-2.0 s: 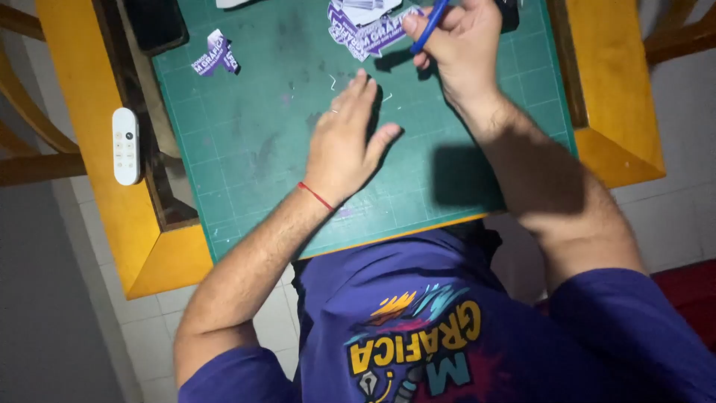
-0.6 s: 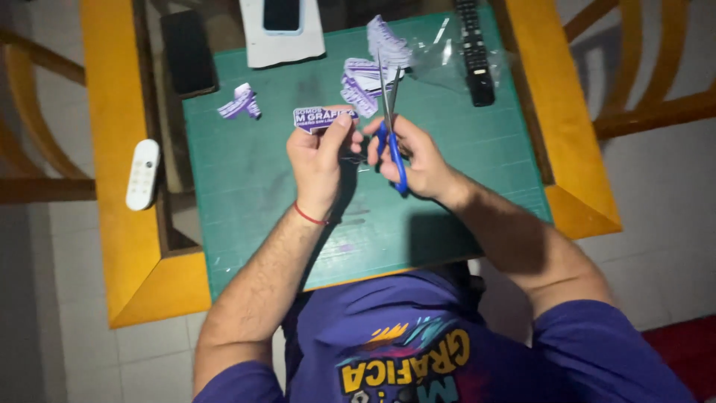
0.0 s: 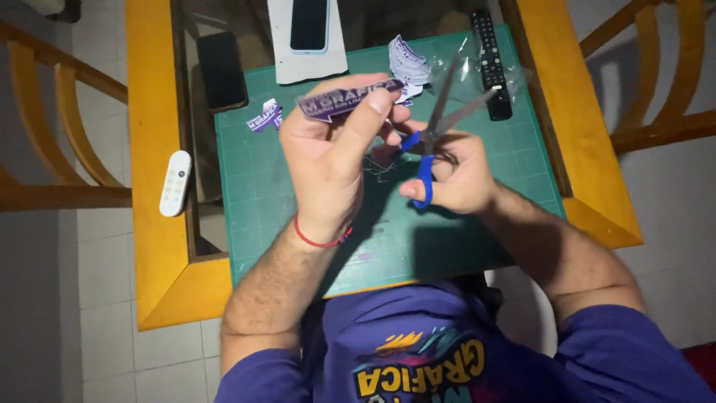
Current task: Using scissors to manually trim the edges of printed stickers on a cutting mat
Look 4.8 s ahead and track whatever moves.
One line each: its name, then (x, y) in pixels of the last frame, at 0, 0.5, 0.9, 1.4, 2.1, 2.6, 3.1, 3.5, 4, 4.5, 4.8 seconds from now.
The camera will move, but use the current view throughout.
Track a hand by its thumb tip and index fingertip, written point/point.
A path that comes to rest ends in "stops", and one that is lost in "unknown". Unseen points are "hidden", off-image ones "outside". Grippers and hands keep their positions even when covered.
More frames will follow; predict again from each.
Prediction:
blue-handled scissors: (430, 137) (394, 136) (380, 145) stops
purple printed sticker: (349, 98) (339, 133) (341, 131) (345, 136) (348, 136) (349, 133) (346, 133) (343, 128) stops
left hand: (382, 96)/(383, 84) (359, 129)/(357, 122) (359, 127)/(354, 121) (366, 129)/(356, 125) (369, 129)/(360, 124) (367, 130)/(359, 121) (363, 131)/(355, 120) (359, 130)/(346, 118) stops
right hand: (404, 190)/(402, 127) (399, 164)/(383, 135) (381, 177)/(372, 144) (381, 176)/(371, 143) (381, 176)/(373, 144) (383, 177)/(375, 144) (385, 177)/(373, 146) (385, 177)/(373, 148) stops

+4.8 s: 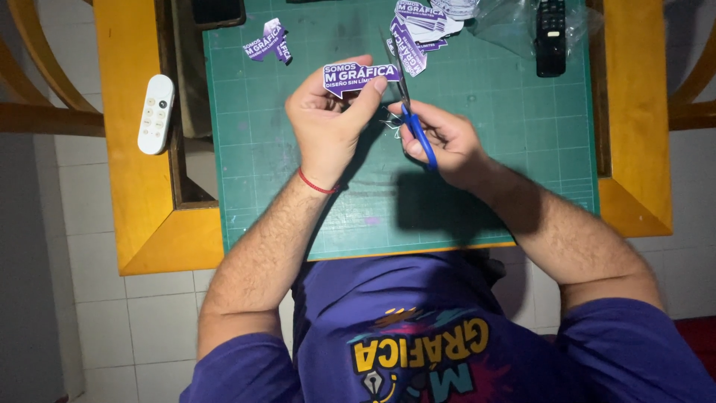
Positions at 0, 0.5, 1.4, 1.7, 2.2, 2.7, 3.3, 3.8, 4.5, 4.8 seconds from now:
purple printed sticker: (359, 77) (358, 77) (354, 63) (354, 64) (354, 57) (354, 49) (371, 56) (373, 52) (379, 51) (386, 49)
left hand: (381, 80)/(368, 63) (380, 80)/(367, 62) (374, 77)/(361, 57) (373, 78)/(361, 57) (372, 78)/(360, 66) (369, 77)/(363, 70) (385, 88)/(372, 69) (383, 85)/(366, 62) (380, 81)/(364, 53) (387, 87)/(370, 45)

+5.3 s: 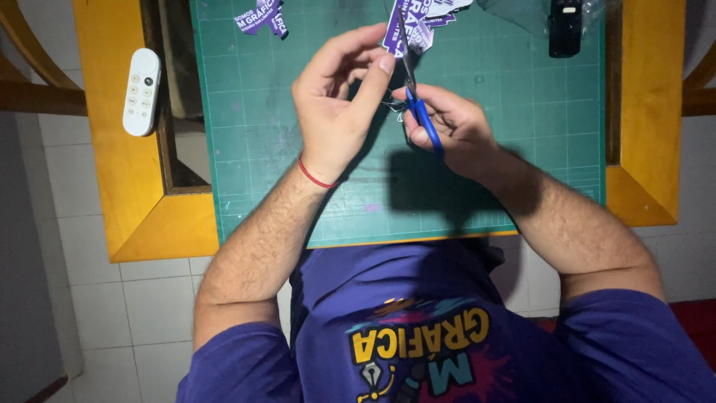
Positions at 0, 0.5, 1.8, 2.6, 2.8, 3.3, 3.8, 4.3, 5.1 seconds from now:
purple printed sticker: (401, 25) (408, 27) (412, 29) (383, 38) stops
left hand: (387, 60)/(381, 31) (394, 63)/(390, 35) (388, 57)/(386, 43) (399, 71)/(399, 73) (401, 70)/(400, 71) (401, 72)/(395, 82) (403, 71)/(402, 80) (393, 64)/(388, 72) (390, 62)/(382, 77)
right hand: (411, 134)/(397, 95) (415, 134)/(400, 92) (407, 134)/(396, 99) (418, 138)/(401, 99) (414, 135)/(403, 97) (428, 140)/(402, 98) (420, 136)/(404, 97) stops

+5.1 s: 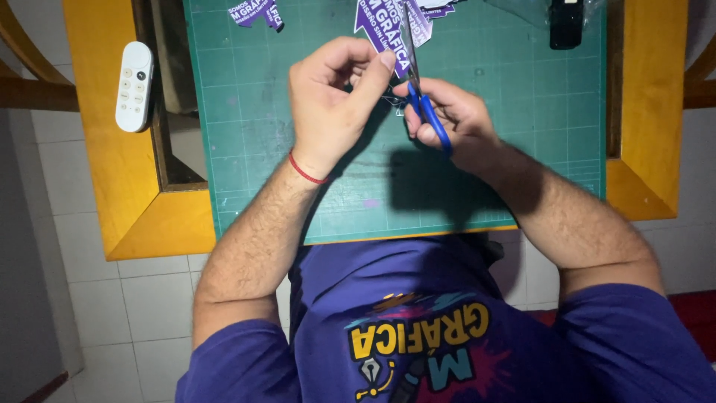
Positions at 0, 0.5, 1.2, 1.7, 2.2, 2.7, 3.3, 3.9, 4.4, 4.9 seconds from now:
purple printed sticker: (385, 31) (385, 31) (387, 32) (386, 34) (385, 42) (399, 45) (395, 50) (393, 49) stops
left hand: (390, 55)/(382, 71) (387, 54)/(384, 62) (389, 54)/(386, 61) (387, 53)/(384, 63) (384, 56)/(379, 69) (396, 62)/(397, 72) (394, 64)/(389, 78) (396, 63)/(393, 72) (400, 68)/(399, 84) (402, 66)/(398, 88)

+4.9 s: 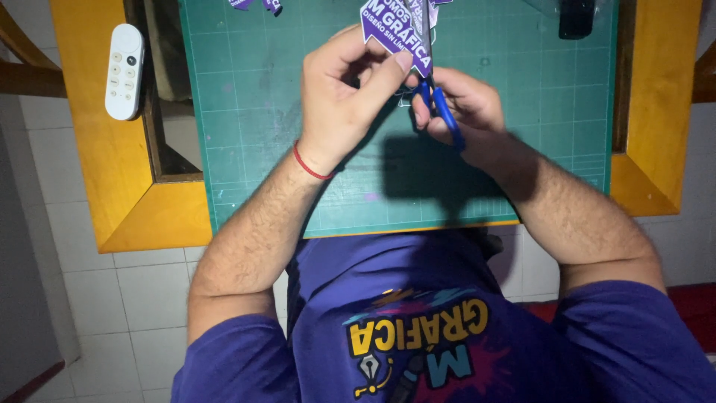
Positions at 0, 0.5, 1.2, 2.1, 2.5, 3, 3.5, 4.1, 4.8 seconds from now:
purple printed sticker: (397, 29) (391, 33) (387, 34) (385, 34) (399, 47) (400, 46) (400, 44) (403, 50) (403, 50)
left hand: (408, 52)/(403, 77) (393, 54)/(378, 78) (389, 54)/(376, 78) (387, 51)/(382, 58) (398, 46)/(382, 75) (398, 44)/(382, 76) (399, 48)/(394, 54) (401, 50)/(389, 70) (400, 51)/(388, 71)
right hand: (430, 125)/(409, 81) (424, 130)/(409, 80) (424, 124)/(409, 84) (420, 125)/(409, 90) (433, 129)/(408, 94) (428, 129)/(409, 87) (430, 129)/(409, 85) (444, 131)/(405, 91) (438, 128)/(411, 88)

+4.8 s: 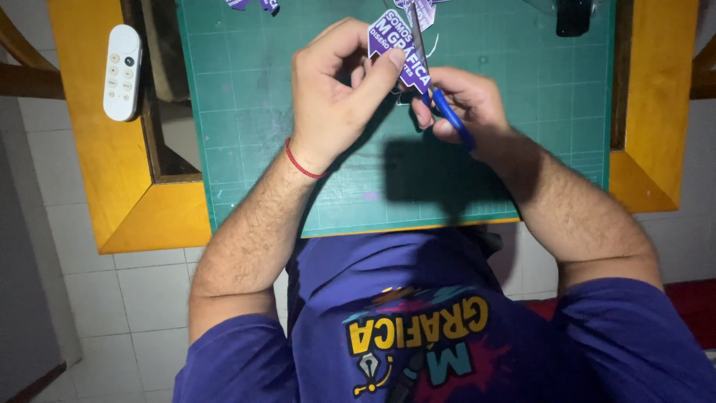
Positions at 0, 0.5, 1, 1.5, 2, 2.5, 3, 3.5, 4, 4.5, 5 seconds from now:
blue-handled scissors: (428, 78) (429, 72) (427, 70) (425, 73) (422, 75) (421, 73) (419, 71) (426, 73) (423, 72) (414, 73) (428, 73)
left hand: (397, 50)/(385, 71) (402, 49)/(399, 56) (403, 47)/(400, 56) (396, 46)/(388, 55) (391, 42)/(387, 54) (400, 48)/(396, 58) (399, 48)/(397, 60) (404, 51)/(397, 63) (399, 50)/(391, 66) (389, 39)/(386, 47) (398, 45)/(394, 55)
right hand: (436, 127)/(409, 87) (433, 124)/(407, 81) (429, 124)/(405, 80) (424, 124)/(407, 78) (424, 124)/(402, 81) (421, 125)/(403, 81) (428, 126)/(406, 84) (432, 124)/(408, 80) (432, 125)/(408, 80) (422, 128)/(402, 83) (434, 125)/(403, 83)

